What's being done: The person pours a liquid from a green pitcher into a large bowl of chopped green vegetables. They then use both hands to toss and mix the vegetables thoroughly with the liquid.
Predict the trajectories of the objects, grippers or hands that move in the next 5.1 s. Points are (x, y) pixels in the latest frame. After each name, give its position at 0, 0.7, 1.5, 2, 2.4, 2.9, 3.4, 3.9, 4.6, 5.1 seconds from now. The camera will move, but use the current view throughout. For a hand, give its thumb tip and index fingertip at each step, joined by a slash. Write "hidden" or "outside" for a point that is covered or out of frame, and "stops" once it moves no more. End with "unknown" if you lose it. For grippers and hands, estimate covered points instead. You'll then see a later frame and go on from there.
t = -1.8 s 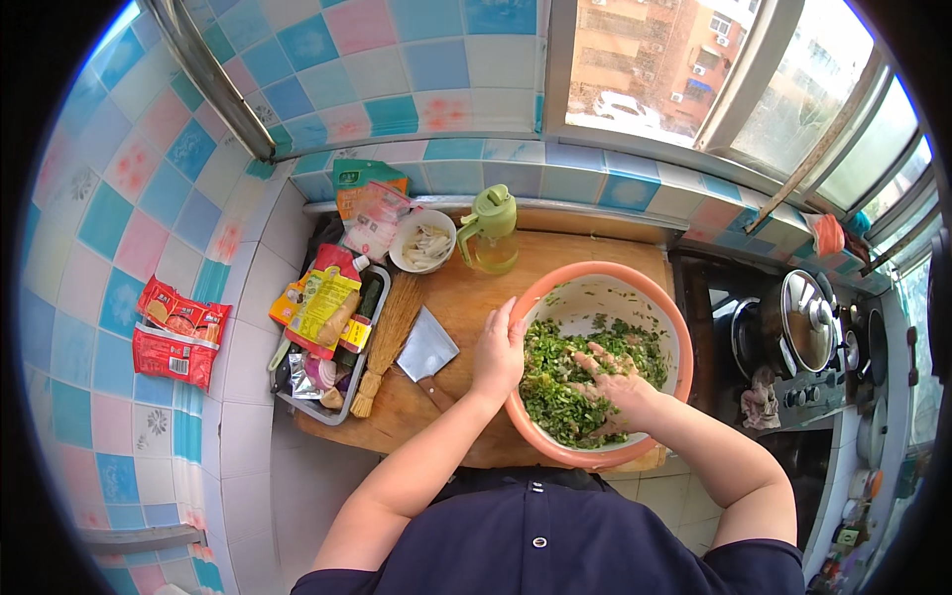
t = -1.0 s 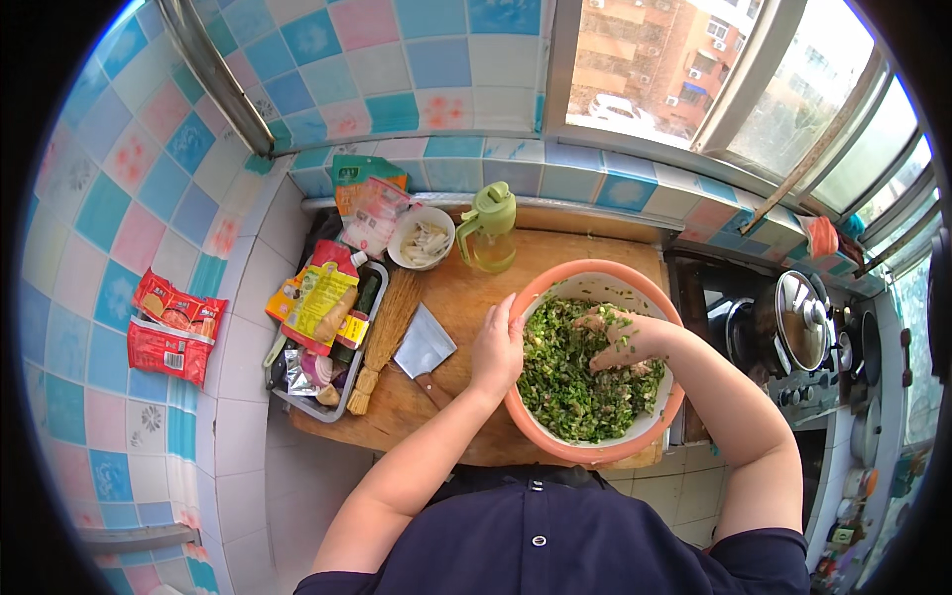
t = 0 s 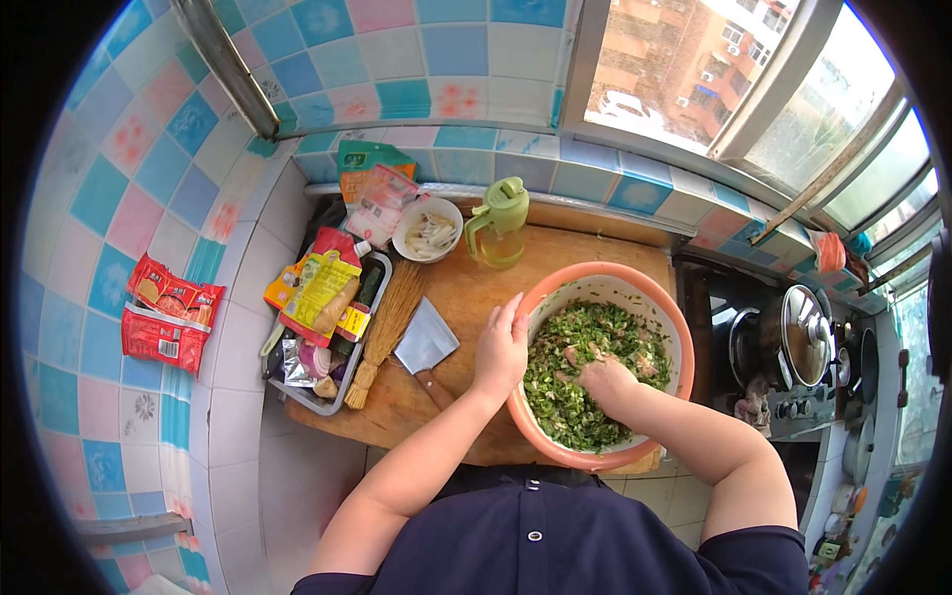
left hand: (525, 316)/(518, 296) (525, 316)/(510, 280) (527, 301)/(520, 274) stops
right hand: (600, 394)/(585, 382) (603, 380)/(634, 342) (584, 379)/(591, 361) (591, 380)/(587, 369) (608, 388)/(593, 340) (591, 382)/(583, 357) (547, 379)/(543, 365) (590, 387)/(571, 342) (566, 371)/(566, 329) (598, 369)/(593, 362)

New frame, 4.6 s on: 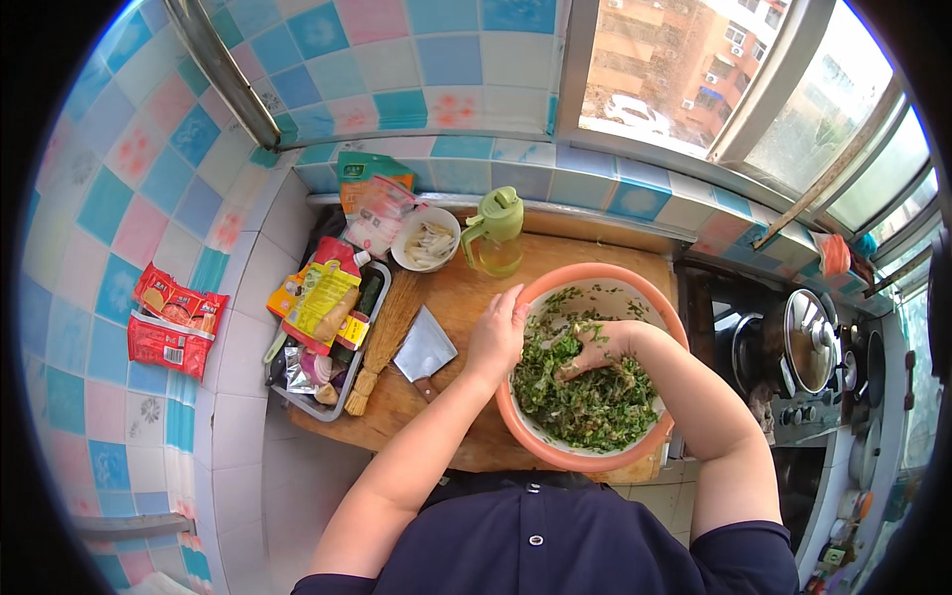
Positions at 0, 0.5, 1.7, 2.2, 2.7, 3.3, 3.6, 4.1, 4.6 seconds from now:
left hand: (526, 305)/(520, 286) (526, 307)/(519, 288) (508, 309)/(504, 300) (511, 311)/(508, 301) (512, 309)/(509, 298) (510, 308)/(507, 299) (507, 310)/(507, 305) (502, 385)/(478, 339) (530, 319)/(526, 286)
right hand: (564, 382)/(566, 339) (598, 379)/(594, 372) (564, 381)/(566, 349) (581, 367)/(583, 361) (582, 308)/(603, 297) (586, 424)/(588, 406) (585, 378)/(584, 373) (580, 419)/(569, 370) (602, 356)/(623, 348)

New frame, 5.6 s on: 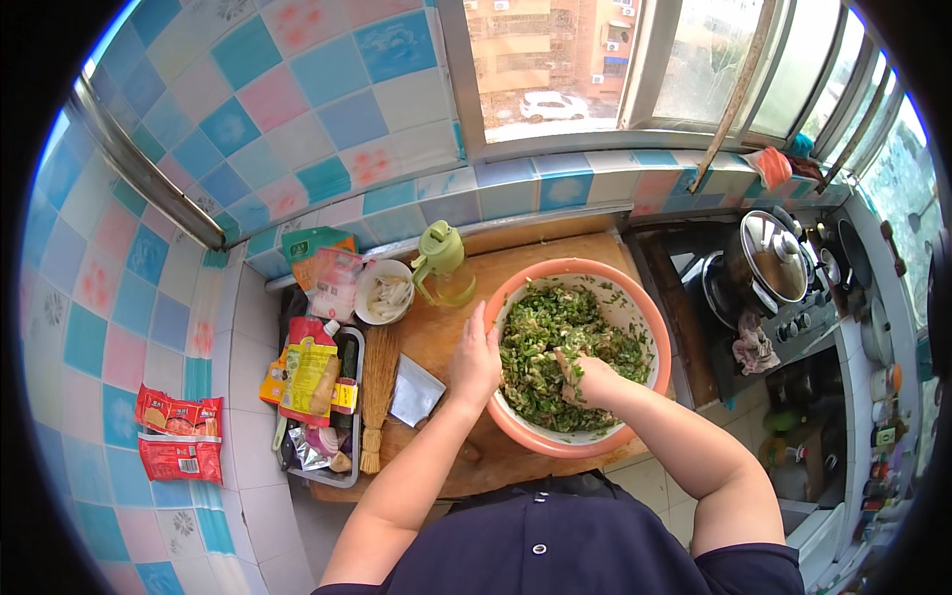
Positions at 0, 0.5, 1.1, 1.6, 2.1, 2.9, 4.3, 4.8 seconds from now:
right hand: (572, 391)/(567, 372) (547, 302)/(543, 292) (599, 401)/(589, 386) (579, 369)/(575, 356) (516, 326)/(511, 326) (568, 362)/(567, 358) (520, 341)/(528, 319) (565, 374)/(563, 368)

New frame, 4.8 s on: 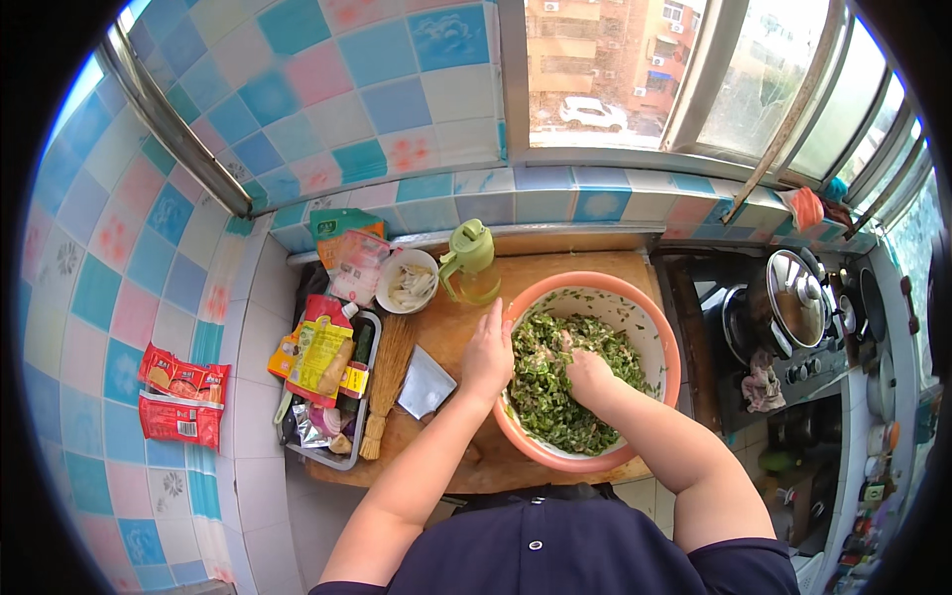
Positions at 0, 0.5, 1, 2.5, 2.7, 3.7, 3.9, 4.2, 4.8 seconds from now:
left hand: (506, 322)/(496, 301) (505, 321)/(498, 300) (506, 322)/(500, 301) (501, 339)/(487, 319) (498, 340)/(486, 321) (496, 373)/(482, 356) (504, 418)/(479, 389) (509, 355)/(486, 321) (499, 344)/(487, 318)
right hand: (575, 385)/(574, 379) (597, 343)/(602, 321) (517, 366)/(531, 352) (573, 326)/(591, 306) (518, 347)/(529, 324) (578, 374)/(576, 365) (585, 410)/(561, 373) (593, 411)/(637, 356) (547, 355)/(563, 335)

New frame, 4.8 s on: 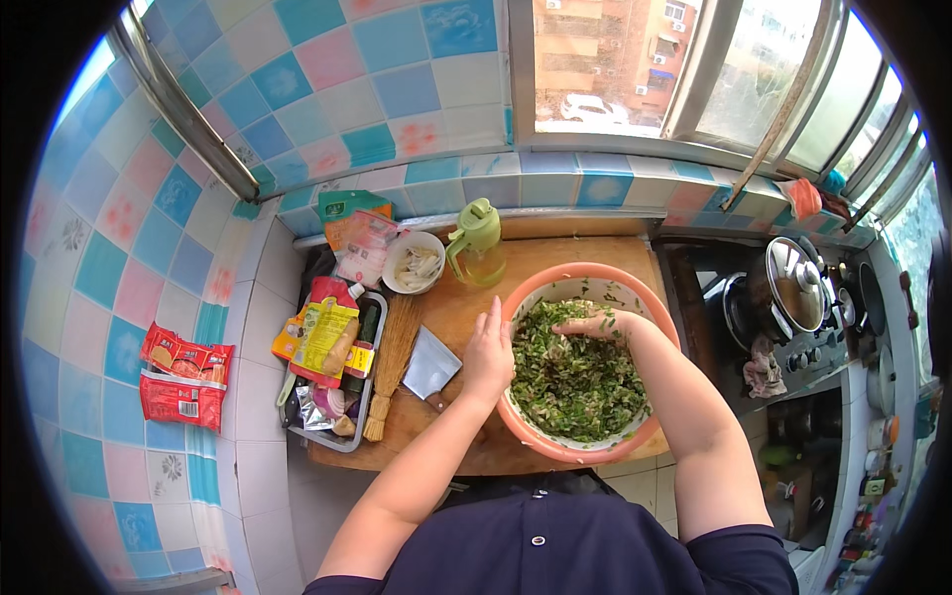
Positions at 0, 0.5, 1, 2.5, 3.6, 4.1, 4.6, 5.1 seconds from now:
large orange-rimmed mixing bowl: (586, 363) (588, 365) (583, 363) (570, 346) (583, 368) stops
chopped green vegetable mixture: (577, 372) (578, 372) (574, 371) (566, 354) (582, 368) (581, 364) (575, 363) (575, 360)
left hand: (504, 325)/(492, 300) (502, 327)/(490, 305) (501, 326)/(486, 303) (486, 354)/(481, 342) (498, 378)/(474, 354) (522, 309)/(514, 286) stops
right hand: (551, 336)/(566, 320) (585, 401)/(585, 395) (597, 366)/(566, 334) (567, 358)/(565, 346) (593, 405)/(560, 394) (614, 362)/(641, 362) (580, 348)/(586, 335) (571, 409)/(579, 402)

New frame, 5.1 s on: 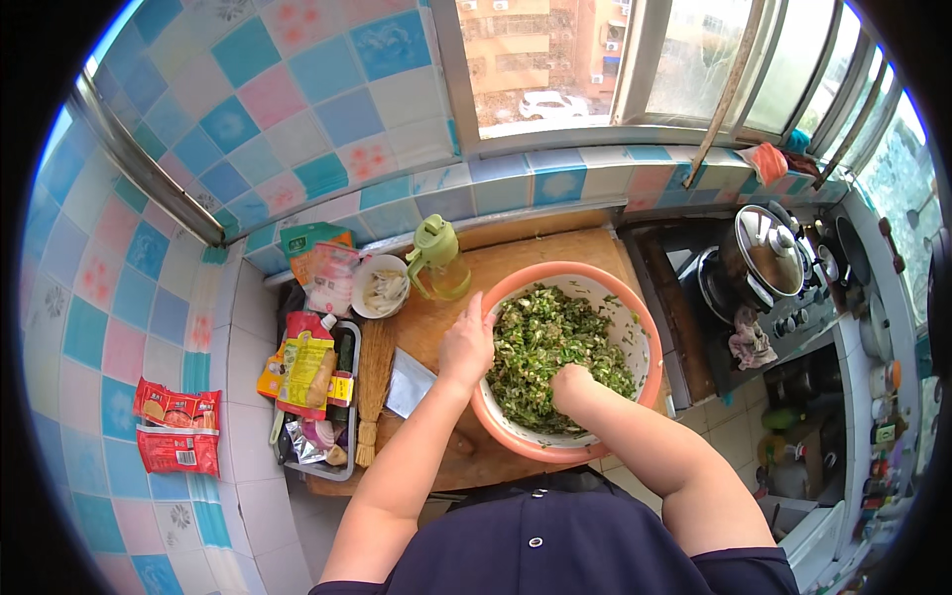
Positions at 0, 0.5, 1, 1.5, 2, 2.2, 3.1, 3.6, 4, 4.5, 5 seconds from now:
chopped green vegetable mixture: (556, 358) (559, 367) (555, 378) (557, 373) (557, 378) (555, 372) (562, 362) (557, 368) (565, 372) (560, 351) (564, 356)
left hand: (491, 316)/(478, 293) (491, 314)/(482, 298) (486, 313)/(477, 298) (487, 313)/(479, 302) (482, 325)/(473, 308) (480, 327)/(471, 310) (487, 384)/(457, 355) (483, 335)/(470, 313) (481, 335)/(468, 313) (486, 371)/(461, 347) (491, 329)/(475, 300)
right hand: (559, 408)/(566, 400) (563, 323)/(565, 306) (561, 372)/(560, 355) (582, 380)/(575, 375) (529, 361)/(508, 344) (504, 397)/(516, 379) (568, 387)/(545, 352) (503, 322)/(526, 320) (593, 413)/(587, 396) (568, 379)/(562, 368) (585, 318)/(617, 305)

